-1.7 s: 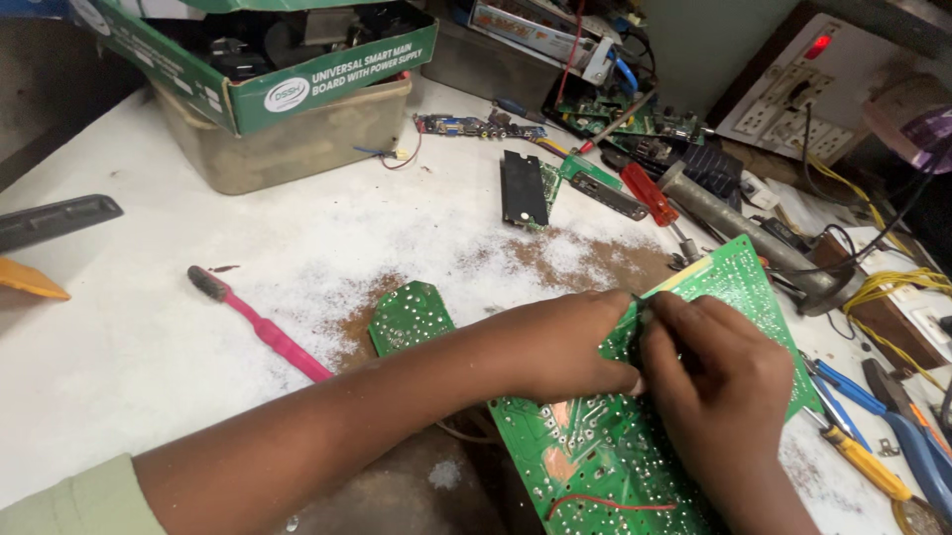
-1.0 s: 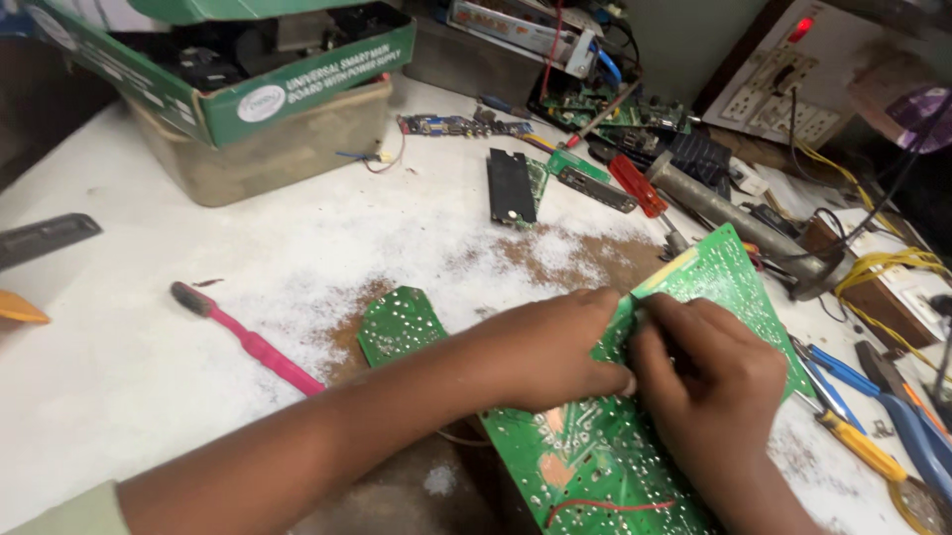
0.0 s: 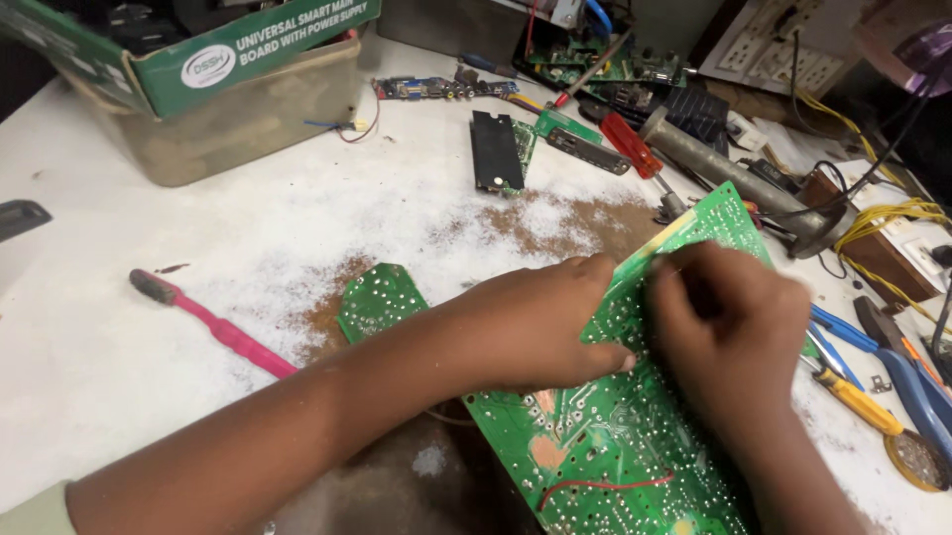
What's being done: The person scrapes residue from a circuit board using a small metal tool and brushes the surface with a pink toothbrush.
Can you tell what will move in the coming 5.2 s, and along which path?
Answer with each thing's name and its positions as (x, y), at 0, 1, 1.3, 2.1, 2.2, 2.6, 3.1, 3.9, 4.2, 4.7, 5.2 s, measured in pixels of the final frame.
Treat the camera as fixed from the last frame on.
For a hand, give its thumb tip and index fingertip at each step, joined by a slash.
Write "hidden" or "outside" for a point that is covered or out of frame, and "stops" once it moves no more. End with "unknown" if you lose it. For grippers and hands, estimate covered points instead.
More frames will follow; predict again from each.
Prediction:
small metal scraper blade: (657, 259) (669, 238) (650, 255) (667, 240) (637, 269) (628, 279) (671, 244) (633, 276) (653, 262) (658, 259) (651, 261)
right hand: (658, 274)/(670, 280) (669, 252)/(680, 267) (655, 267)/(664, 277) (664, 251)/(674, 270) (649, 283)/(661, 298) (650, 287)/(665, 304) (668, 259)/(679, 277) (644, 288)/(662, 297) (656, 273)/(671, 283) (664, 274)/(669, 272) (655, 279)/(666, 279)

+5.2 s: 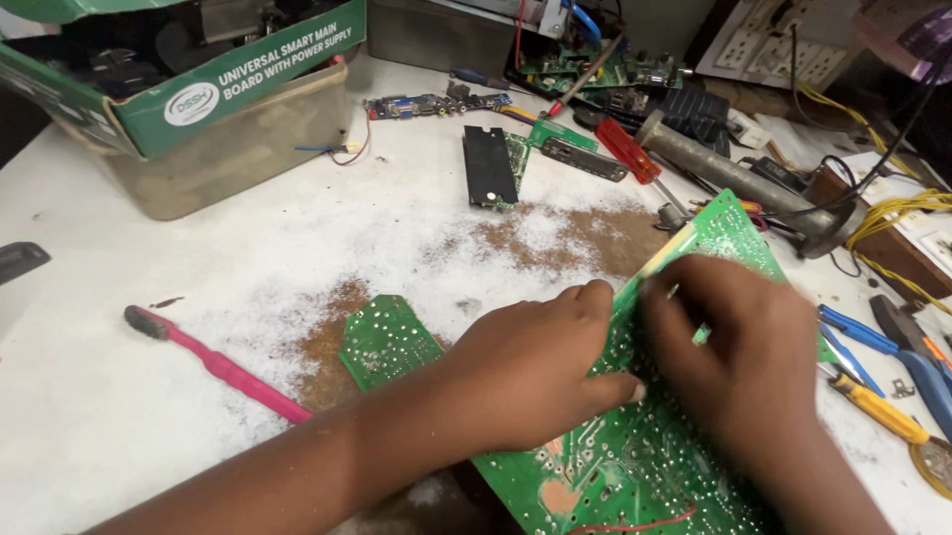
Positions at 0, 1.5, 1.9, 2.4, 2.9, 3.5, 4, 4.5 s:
small metal scraper blade: (649, 279) (662, 265) (655, 272) (644, 263) (638, 270) (625, 305) (680, 253) (658, 272)
left hand: (631, 393)/(586, 320) (642, 404)/(583, 325) (640, 397)/(587, 327) (636, 403)/(581, 330) (635, 406)/(583, 326) (629, 406)/(588, 323) (649, 401)/(602, 295) (636, 403)/(589, 322)
right hand: (654, 298)/(665, 297) (660, 275)/(676, 286) (664, 296)/(673, 302) (648, 287)/(666, 306) (642, 288)/(657, 304) (637, 318)/(652, 335) (697, 258)/(702, 260) (665, 279)/(675, 279)

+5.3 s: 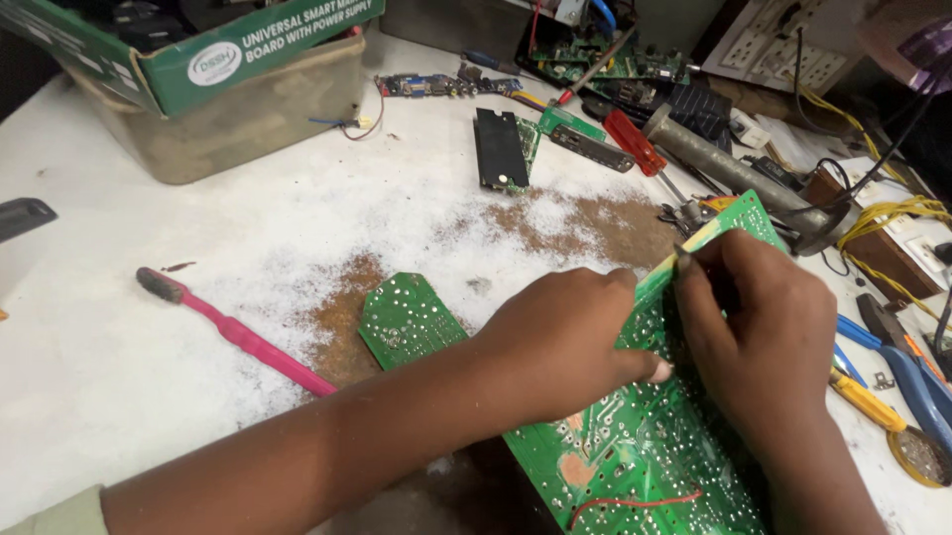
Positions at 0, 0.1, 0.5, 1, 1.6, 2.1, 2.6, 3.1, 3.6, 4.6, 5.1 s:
small metal scraper blade: (680, 253) (664, 276) (637, 298) (690, 252) (677, 255) (646, 277) (646, 298) (694, 248) (635, 282) (666, 278) (679, 264)
left hand: (656, 379)/(609, 322) (654, 375)/(607, 319) (641, 373)/(607, 309) (660, 391)/(610, 335) (658, 385)/(608, 322) (641, 380)/(608, 322) (648, 381)/(603, 330) (653, 385)/(608, 334) (640, 381)/(600, 317) (654, 402)/(616, 321) (646, 400)/(616, 342)
right hand: (677, 266)/(696, 276) (670, 289)/(689, 295) (655, 310)/(668, 308) (691, 273)/(701, 276) (670, 269)/(686, 283) (662, 286)/(674, 280) (669, 312)/(677, 304) (710, 289)/(698, 266) (673, 306)/(672, 291) (682, 296)/(685, 292) (684, 288)/(699, 304)

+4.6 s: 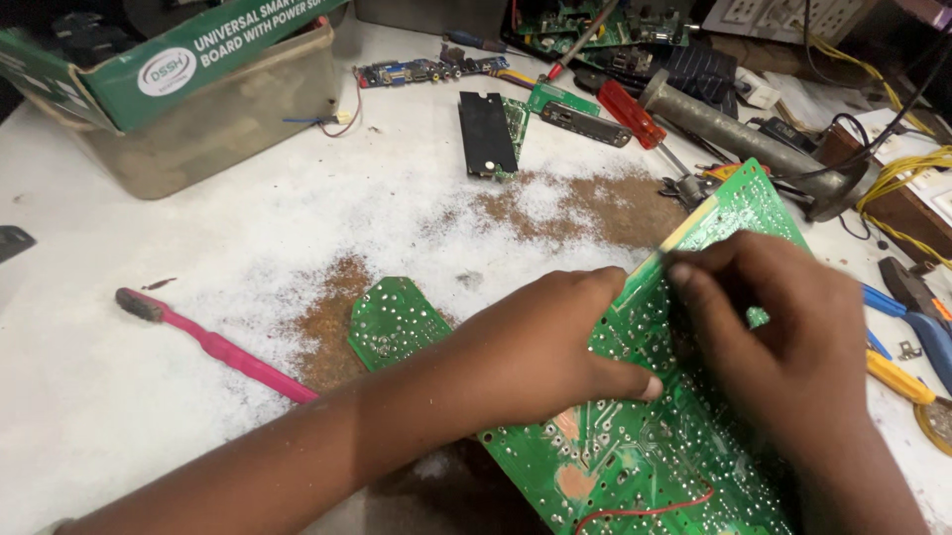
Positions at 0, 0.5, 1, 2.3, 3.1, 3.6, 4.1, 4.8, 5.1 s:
large green circuit board: (672, 386) (664, 383) (665, 389) (671, 389) (667, 377) (700, 350) stops
small metal scraper blade: (666, 257) (681, 240) (644, 271) (680, 232) (744, 250) hidden hidden hidden hidden
pink toothbrush: (214, 345) (214, 345) (214, 345) (214, 345) (214, 345) (214, 345) (293, 296) (707, 508) (716, 486)
left hand: (656, 395)/(614, 306) (647, 394)/(614, 330) (664, 389)/(632, 322) (657, 392)/(629, 339) (659, 394)/(636, 327) (239, 312)/(121, 340) (340, 363)/(320, 336) (706, 413)/(795, 304) (683, 412)/(944, 289)
right hand: (685, 276)/(689, 270) (687, 267)/(704, 282) (673, 296)/(682, 293) (706, 281)/(708, 260) (769, 281)/(763, 267) unknown

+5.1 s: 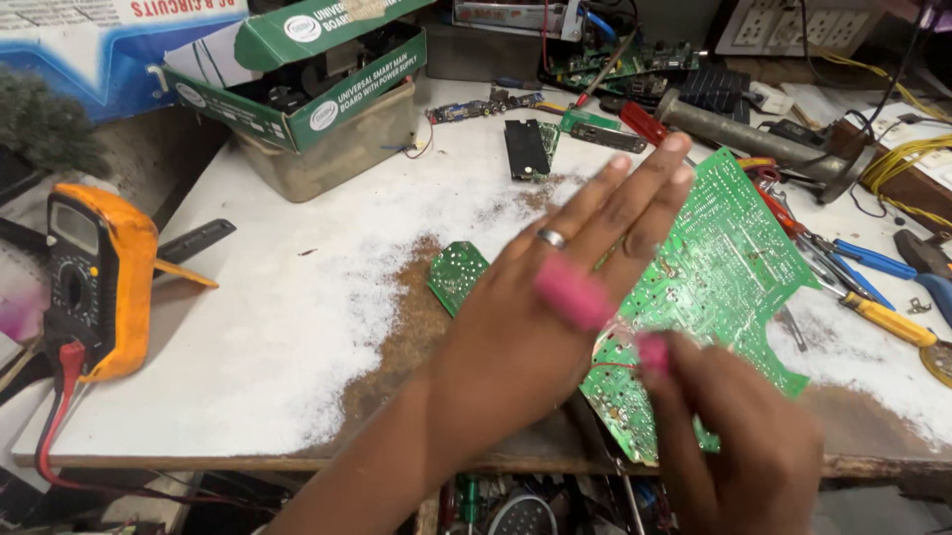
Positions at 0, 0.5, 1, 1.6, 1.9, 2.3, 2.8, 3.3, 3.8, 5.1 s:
large green circuit board: (680, 297) (681, 318) (675, 313) (685, 324) (682, 329) (677, 331) (683, 336) (684, 338) (688, 335) (683, 324)
pink toothbrush: (640, 342) (715, 336) (728, 283) (743, 278) (732, 255) (700, 281) (719, 279) (772, 276) (711, 302) (692, 436)
left hand: (597, 273)/(685, 174) (576, 263)/(682, 155) (605, 279)/(686, 198) (586, 287)/(596, 255) (591, 284)/(592, 268) (587, 282)/(584, 270) (586, 292)/(589, 277) (577, 259)/(587, 257) (563, 236)/(592, 250) (530, 226)/(582, 249)
right hand: (670, 359)/(676, 339) (723, 333)/(736, 302) (739, 299)/(743, 263) (748, 306)/(750, 279) (727, 281)/(733, 286) (709, 307)/(712, 286) (746, 300)/(744, 285) (764, 310)/(767, 288) (717, 327)/(716, 306) (729, 458)/(736, 428)

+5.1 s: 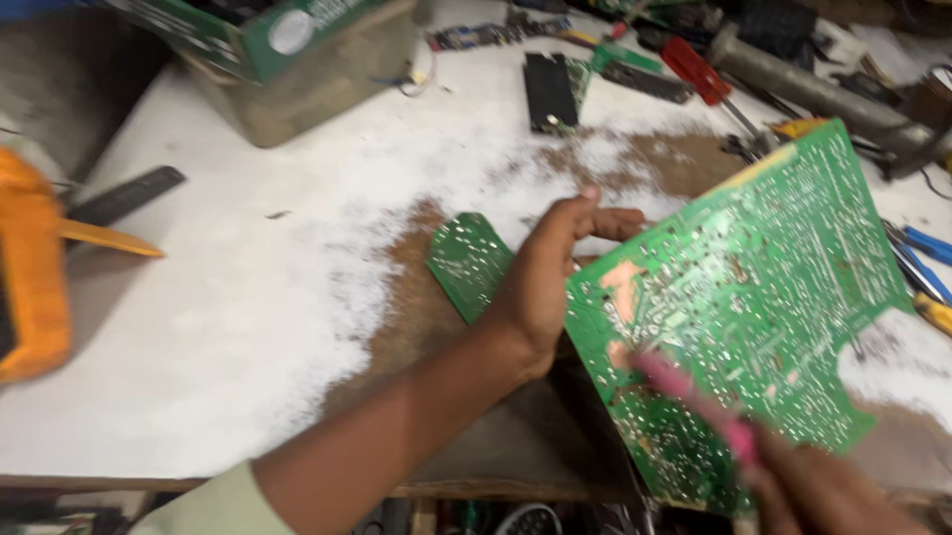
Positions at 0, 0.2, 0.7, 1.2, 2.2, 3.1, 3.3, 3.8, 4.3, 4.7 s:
large green circuit board: (736, 309) (736, 310) (727, 298) (773, 309) (752, 304) (761, 318) (756, 319) (760, 320) stops
small metal scraper blade: hidden hidden hidden hidden (930, 443) (779, 270) (707, 253) (765, 201) (728, 213) (719, 218)
pink toothbrush: (729, 428) (781, 356) (414, 160) (435, 200) stops
left hand: (586, 197)/(644, 226) (587, 199)/(642, 226) (580, 204)/(615, 202) (667, 217)/(689, 225) (652, 229)/(664, 237) (652, 233)/(677, 236) (651, 211)/(676, 222) (673, 239)/(703, 210) (673, 272)/(727, 194) (671, 273)/(648, 155)
right hand: (779, 464)/(791, 431) (771, 389)/(783, 325) (437, 176)/(425, 142) outside (950, 506)/outside (826, 308)/(831, 293) (731, 282)/(741, 276) (794, 205)/(797, 199) (755, 219)/(766, 219) (753, 226)/(766, 218)

